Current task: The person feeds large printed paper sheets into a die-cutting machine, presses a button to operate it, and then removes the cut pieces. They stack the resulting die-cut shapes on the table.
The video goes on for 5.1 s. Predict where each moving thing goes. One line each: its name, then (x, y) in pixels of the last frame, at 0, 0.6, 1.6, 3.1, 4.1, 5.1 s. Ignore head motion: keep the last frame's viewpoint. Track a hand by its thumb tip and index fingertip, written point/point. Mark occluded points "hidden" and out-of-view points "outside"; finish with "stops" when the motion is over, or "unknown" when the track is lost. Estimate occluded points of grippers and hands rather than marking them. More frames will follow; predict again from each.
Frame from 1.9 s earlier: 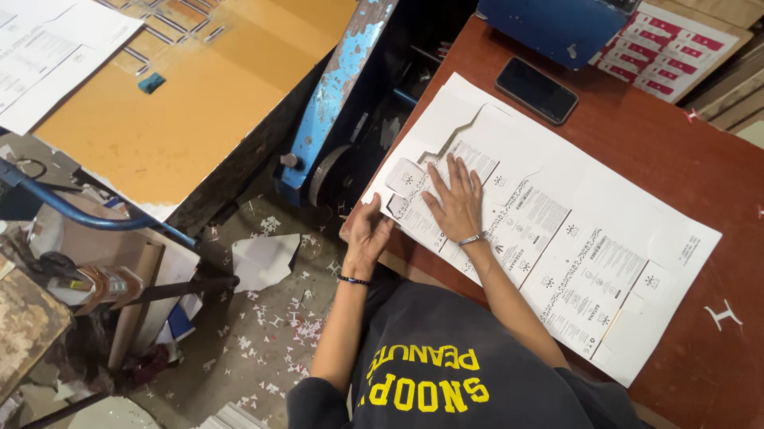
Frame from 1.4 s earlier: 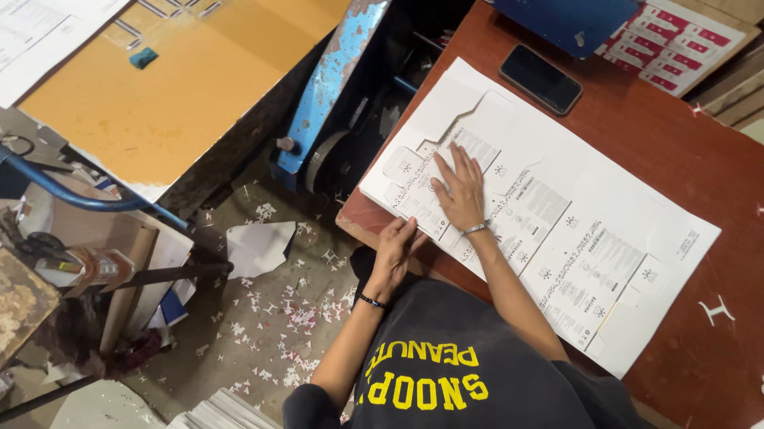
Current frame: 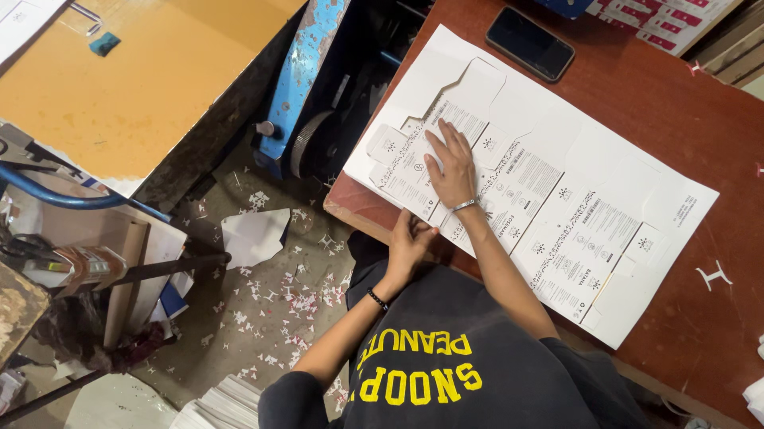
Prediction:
stack of printed white sheets: (530, 188) (535, 189) (531, 190) (518, 177) stops
large printed white sheet: (21, 19) (21, 19) (21, 19) (21, 19) (21, 19) outside
left hand: (435, 229)/(425, 208) (380, 206)/(373, 196) (366, 178)/(363, 144) (163, 146)/(161, 141) (127, 123)/(124, 130) outside

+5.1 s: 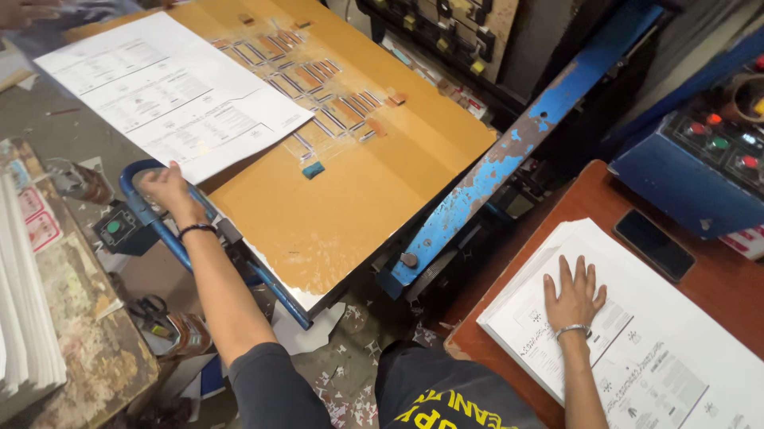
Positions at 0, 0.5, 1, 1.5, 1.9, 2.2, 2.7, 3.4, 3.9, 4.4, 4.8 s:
large printed white sheet: (173, 95) (179, 89) (389, 176) (495, 209) (678, 362) (671, 378) (687, 385) (672, 372) (695, 400) (676, 371) (682, 376)
left hand: (175, 160)/(159, 167) (205, 131)/(213, 130) (457, 254)/(466, 254) (386, 216)/(402, 207) (524, 313)/(528, 305) (524, 319)/(522, 305) (512, 319)/(512, 284) (504, 305)/(516, 278) (516, 316)/(517, 284) (482, 282)/(500, 283) (466, 283)/(494, 280)
right hand: (546, 278)/(563, 258) (544, 275)/(560, 256) (484, 231)/(481, 220) (608, 294)/(615, 261) outside outside outside outside outside outside outside

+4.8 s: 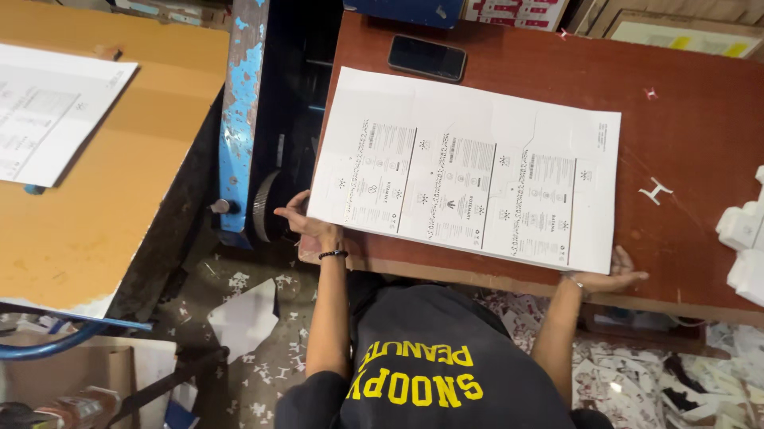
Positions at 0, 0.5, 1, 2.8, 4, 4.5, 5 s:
large printed white sheet: (463, 169) (475, 172) (473, 175) (439, 230) hidden hidden hidden
large printed white sheet: (45, 113) (45, 113) hidden (456, 143) (454, 157) (379, 105) (379, 105)
large printed white sheet: hidden hidden hidden outside hidden outside (386, 110)
left hand: (275, 214)/(308, 194) (276, 223)/(312, 202) (281, 217)/(309, 203) (278, 167)/(307, 159) (348, 224)/(328, 182) (296, 193)/(302, 181) (239, 174)/(271, 166)
right hand: (654, 283)/(626, 253) (655, 290)/(631, 259) (673, 265)/(639, 242) (644, 208)/(636, 219) (481, 35)/(474, 29) (119, 89)/(92, 88) (568, 151)/(554, 126)

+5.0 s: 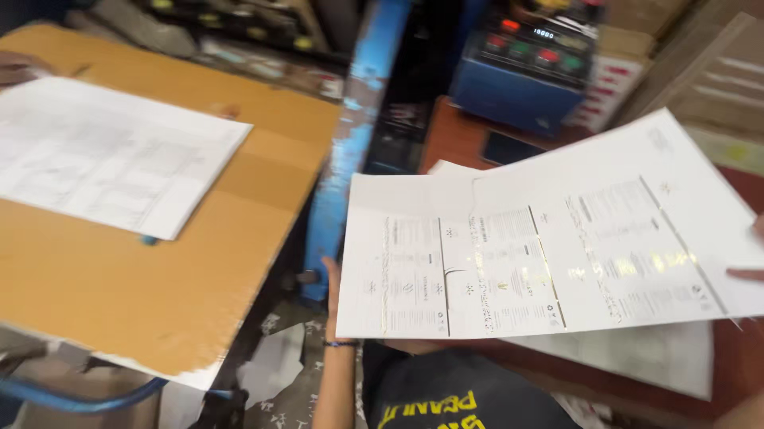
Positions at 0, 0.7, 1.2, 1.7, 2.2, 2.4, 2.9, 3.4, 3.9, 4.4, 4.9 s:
large printed white sheet: (543, 244) (590, 297) (602, 295) (501, 266) (501, 266) (501, 266) hidden hidden hidden hidden hidden
large printed white sheet: (101, 155) hidden hidden hidden (429, 198) (588, 237) (586, 288) (593, 288) (558, 268) stops
large printed white sheet: hidden hidden hidden hidden outside outside outside (19, 181) (62, 140) (100, 103) (579, 245)
left hand: (346, 261)/(376, 253) (436, 339)/(437, 277) (447, 331)/(434, 268) (415, 282)/(408, 262) (319, 279)/(353, 257) (371, 273)/(397, 258) (448, 328)/(432, 326) (448, 309)/(448, 270) (428, 303)/(401, 262) (370, 288)/(374, 274) (380, 261)/(398, 255)
right hand: (722, 319)/(708, 289) (725, 266)/(722, 252) (663, 229)/(669, 205) (322, 68)/(307, 27) (545, 177)/(528, 171) (756, 313)/(738, 299) (750, 318)/outside (715, 243)/(724, 238) (562, 60)/(554, 56) (238, 137)/(219, 140) (749, 327)/(743, 304)

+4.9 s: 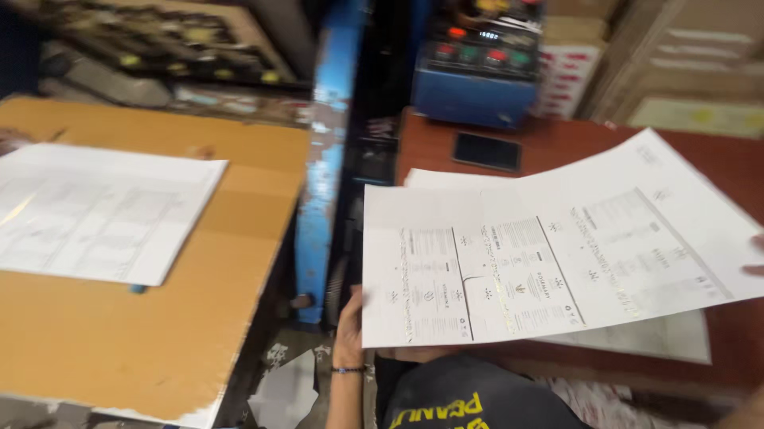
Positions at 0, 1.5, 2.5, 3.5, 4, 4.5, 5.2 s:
large printed white sheet: (549, 256) (523, 269) (523, 269) hidden hidden hidden hidden
large printed white sheet: (90, 212) hidden (559, 275) (554, 282) (564, 280) (557, 285) (555, 279)
left hand: (360, 291)/(378, 284) (399, 300)/(385, 278) (389, 294)/(392, 272) (427, 337)/(416, 281) (391, 321)/(400, 301) (384, 316)/(406, 298) (418, 258)/(397, 256)
right hand: (745, 324)/(734, 300) (500, 28)/(494, 22) (763, 335)/(740, 309) (667, 226)/(682, 209) outside/(745, 360) outside/(704, 363) (741, 277)/(757, 272)

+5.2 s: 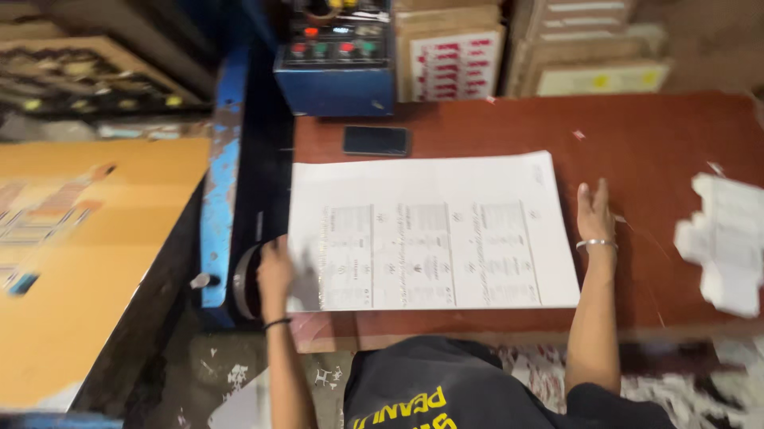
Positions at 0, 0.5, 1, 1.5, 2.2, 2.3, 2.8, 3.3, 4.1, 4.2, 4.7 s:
stack of white die-cut carton blanks: (728, 242) (728, 242) (728, 242) (728, 242) (728, 242) (728, 242) (728, 242) (728, 242) outside outside outside
left hand: (288, 241)/(275, 244) (297, 235)/(285, 246) (295, 233)/(285, 246) (296, 230)/(266, 229) (306, 204)/(281, 206) (312, 198)/(285, 199) (309, 195)/(286, 201) (318, 195)/(289, 193) (335, 206)/(308, 205) (363, 212)/(339, 209) (465, 223)/(444, 210)
right hand: (575, 191)/(595, 184) (525, 194)/(564, 179) (525, 175)/(531, 183) (478, 180)/(507, 152) (411, 179)/(426, 155) (411, 179)/(426, 155) (412, 181)/(425, 157) (428, 189)/(443, 168) (707, 283)/outside (720, 285)/outside (720, 286)/outside

